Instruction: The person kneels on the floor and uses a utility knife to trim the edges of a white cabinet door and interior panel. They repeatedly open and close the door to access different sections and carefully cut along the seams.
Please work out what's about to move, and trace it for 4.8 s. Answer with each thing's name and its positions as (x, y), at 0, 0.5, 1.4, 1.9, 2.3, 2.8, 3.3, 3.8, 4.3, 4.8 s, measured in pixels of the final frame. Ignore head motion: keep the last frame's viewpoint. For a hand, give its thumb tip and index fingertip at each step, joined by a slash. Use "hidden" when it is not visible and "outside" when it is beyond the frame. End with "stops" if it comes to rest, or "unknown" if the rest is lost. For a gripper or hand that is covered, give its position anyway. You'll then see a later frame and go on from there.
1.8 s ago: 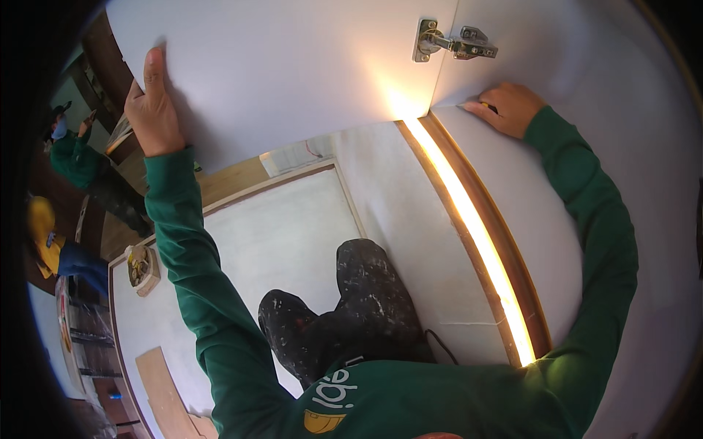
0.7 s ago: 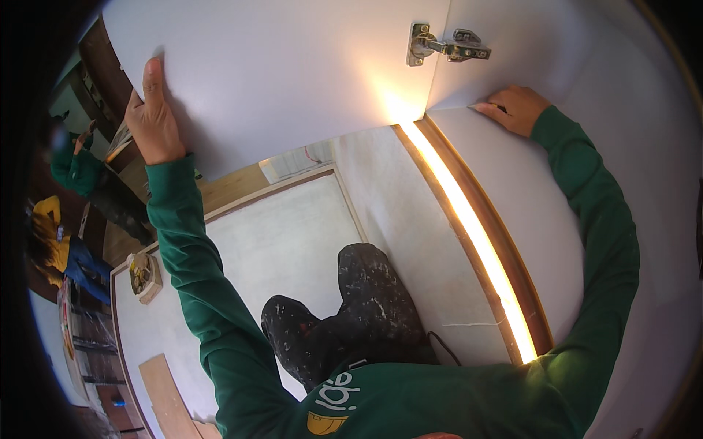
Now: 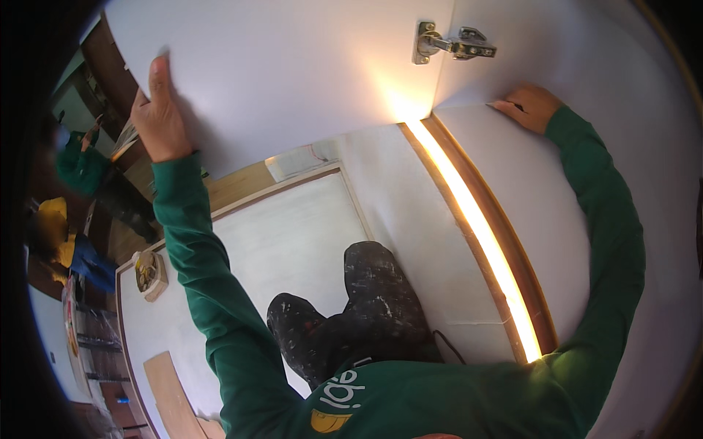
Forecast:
yellow and black utility knife: (517, 106) (522, 107) (540, 107) (567, 106) (609, 107) (549, 114) (550, 107) (571, 122) (588, 136) (601, 151)
left hand: (155, 60)/(169, 61) (161, 58)/(179, 63) (138, 67)/(155, 61) (133, 68)/(150, 60) (135, 63)/(152, 59) (140, 67)/(153, 60) (163, 37)/(183, 42) (171, 42)/(183, 46) (491, 124)/(491, 40) (602, 209)/(614, 163)
right hand: (495, 104)/(506, 106) (502, 103)/(515, 111) (520, 104)/(533, 114) (552, 103)/(565, 111) (597, 95)/(593, 98) (544, 115)/(538, 111) (543, 108)/(537, 104) (549, 74)/(541, 75) (582, 103)/(572, 103) (591, 120)/(586, 126)

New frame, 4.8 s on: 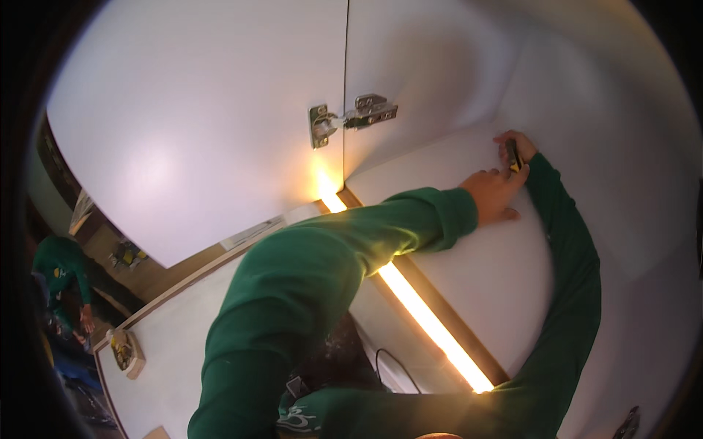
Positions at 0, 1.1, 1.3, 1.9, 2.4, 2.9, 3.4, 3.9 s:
yellow and black utility knife: (513, 157) (514, 145) (512, 144) stops
left hand: (515, 216)/(520, 171) (523, 226)/(518, 207) (522, 226)/(517, 207) (522, 226)/(517, 209) stops

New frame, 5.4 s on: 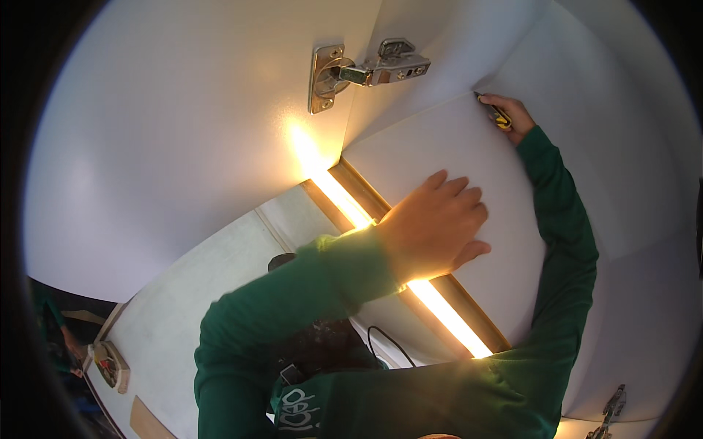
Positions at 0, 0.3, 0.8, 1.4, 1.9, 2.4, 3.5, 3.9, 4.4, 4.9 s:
yellow and black utility knife: (497, 115) (495, 116) (494, 120) (494, 124) (486, 133) (474, 144) (512, 110) stops
left hand: (478, 247)/(472, 216) (449, 275)/(444, 232) (450, 270)/(446, 232) (458, 273)/(453, 235) (456, 275)/(452, 236) (445, 280)/(443, 240) (434, 280)/(433, 239) (421, 281)/(439, 234) (436, 278)/(437, 236) (441, 277)/(434, 235)
right hand: (482, 96)/(485, 102) (480, 97)/(483, 103) (478, 102)/(476, 101) (477, 104)/(473, 103) (466, 110)/(463, 109) (448, 119)/(445, 116) (500, 95)/(500, 98) (498, 92)/(497, 95) stops

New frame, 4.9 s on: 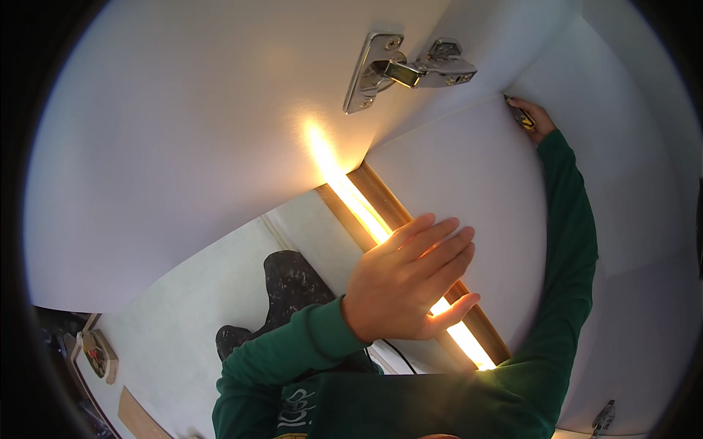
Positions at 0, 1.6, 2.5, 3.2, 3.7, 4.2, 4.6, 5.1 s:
yellow and black utility knife: (521, 115) (506, 129) (493, 145) (484, 156) (476, 163) (529, 202) (517, 174) (431, 147)
left hand: (470, 290)/(466, 250) (468, 276)/(468, 245) (472, 277)/(463, 246) (471, 277)/(467, 243) (472, 275)/(468, 242) (462, 276)/(467, 243) stops
right hand: (509, 100)/(508, 100) (494, 110)/(489, 107) (479, 123)/(471, 117) (467, 132)/(461, 122) (460, 135)/(451, 127) (528, 175)/(499, 161) (509, 199)/(508, 166) (433, 157)/(437, 139)

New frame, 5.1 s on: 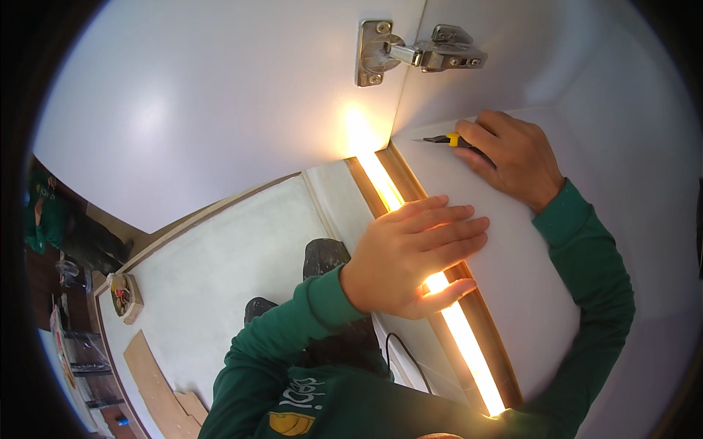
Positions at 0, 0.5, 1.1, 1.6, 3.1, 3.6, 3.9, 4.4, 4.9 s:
yellow and black utility knife: (461, 140) (451, 137) (449, 137) (444, 138) (462, 132) (477, 130) (483, 128) (496, 125) (511, 123)
right hand: (464, 152)/(467, 133) (453, 146)/(457, 133) (456, 148)/(454, 128) (449, 146)/(452, 132) (468, 143)/(468, 125) (479, 139)/(479, 123) (485, 136)/(484, 119) (499, 133)/(499, 117) (512, 129)/(513, 117)

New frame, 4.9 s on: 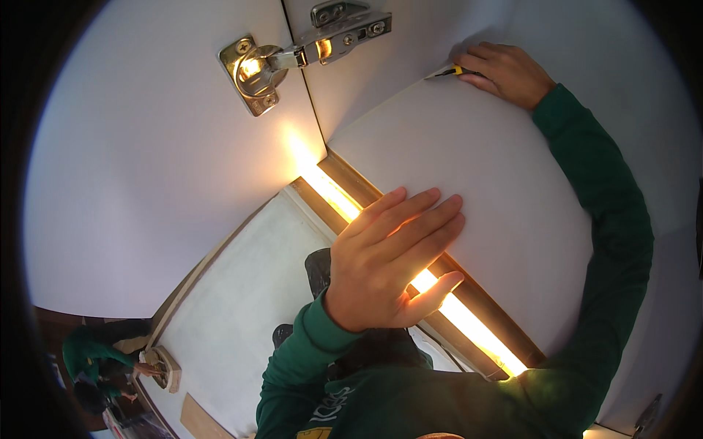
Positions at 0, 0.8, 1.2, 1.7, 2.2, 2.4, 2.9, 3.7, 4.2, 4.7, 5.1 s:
yellow and black utility knife: (461, 70) (470, 65) (473, 62) (474, 61) (478, 58) (477, 56) (513, 41) (531, 60) (523, 61) (518, 64) (518, 73)
left hand: (455, 271)/(454, 218) (455, 269)/(454, 218) (453, 268)/(454, 217) (446, 263)/(450, 217) (441, 262)/(449, 216) (438, 260)/(449, 214) (430, 249)/(445, 211) (431, 241)/(448, 210) (463, 240)/(453, 231) (459, 229)/(447, 220) (457, 235)/(447, 224)
right hand: (464, 76)/(461, 63) (473, 70)/(469, 58) (475, 68)/(471, 56) (476, 67)/(473, 55) (480, 63)/(478, 52) (481, 61)/(478, 51) (511, 47)/(509, 33) (520, 29)/(514, 44) (514, 35)/(500, 43) (503, 39)/(493, 47) (507, 43)/(493, 52)

